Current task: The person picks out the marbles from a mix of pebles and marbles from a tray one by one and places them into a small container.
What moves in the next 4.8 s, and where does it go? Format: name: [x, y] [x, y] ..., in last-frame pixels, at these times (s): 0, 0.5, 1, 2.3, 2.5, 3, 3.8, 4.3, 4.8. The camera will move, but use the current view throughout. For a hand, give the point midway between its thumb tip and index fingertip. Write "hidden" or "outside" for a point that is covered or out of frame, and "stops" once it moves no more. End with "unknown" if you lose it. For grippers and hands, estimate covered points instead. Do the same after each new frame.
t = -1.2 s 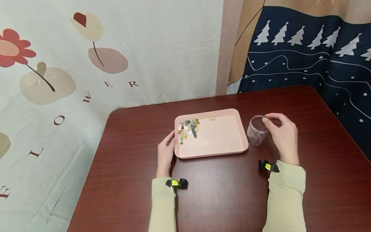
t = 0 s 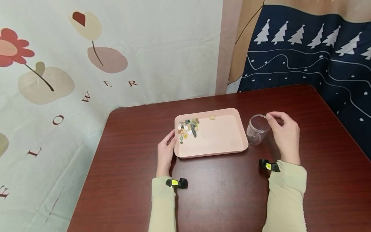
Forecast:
right hand: [264, 114] [266, 112] [267, 110] [231, 116] [232, 115] [225, 112] [209, 107] [205, 107] [200, 111]

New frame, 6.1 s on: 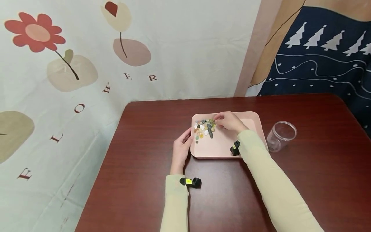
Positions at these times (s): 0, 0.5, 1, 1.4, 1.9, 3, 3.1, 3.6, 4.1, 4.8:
small dark green marble: hidden hidden [215, 123] [215, 123] [215, 123] [217, 121] [218, 121] [220, 121] [225, 121] [230, 128]
right hand: [210, 121] [210, 122] [210, 124] [210, 125] [210, 124] [213, 122] [213, 123] [216, 122] [220, 122] [226, 128]

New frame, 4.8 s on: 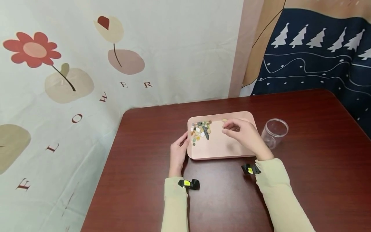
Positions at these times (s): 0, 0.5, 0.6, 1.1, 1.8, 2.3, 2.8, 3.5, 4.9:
small dark green marble: [223, 128] [232, 131] [232, 131] [238, 130] [244, 129] [250, 127] [256, 125] [269, 121] [283, 119]
right hand: [219, 129] [226, 132] [227, 132] [234, 132] [239, 131] [245, 129] [253, 126] [265, 120] [279, 118]

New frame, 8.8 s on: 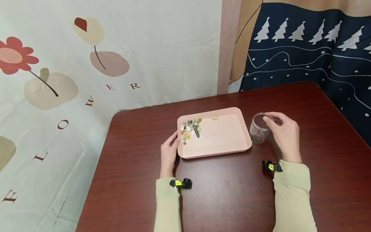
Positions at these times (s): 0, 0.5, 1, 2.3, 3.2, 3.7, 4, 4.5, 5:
right hand: [261, 115] [262, 114] [267, 112] [260, 110] [239, 115] [224, 120] [219, 121] [214, 118] [211, 115]

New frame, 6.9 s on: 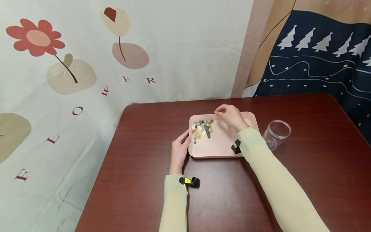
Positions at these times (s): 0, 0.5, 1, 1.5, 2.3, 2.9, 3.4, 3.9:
right hand: [211, 112] [210, 114] [208, 117] [207, 119] [207, 121] [212, 120] [210, 122] [212, 126]

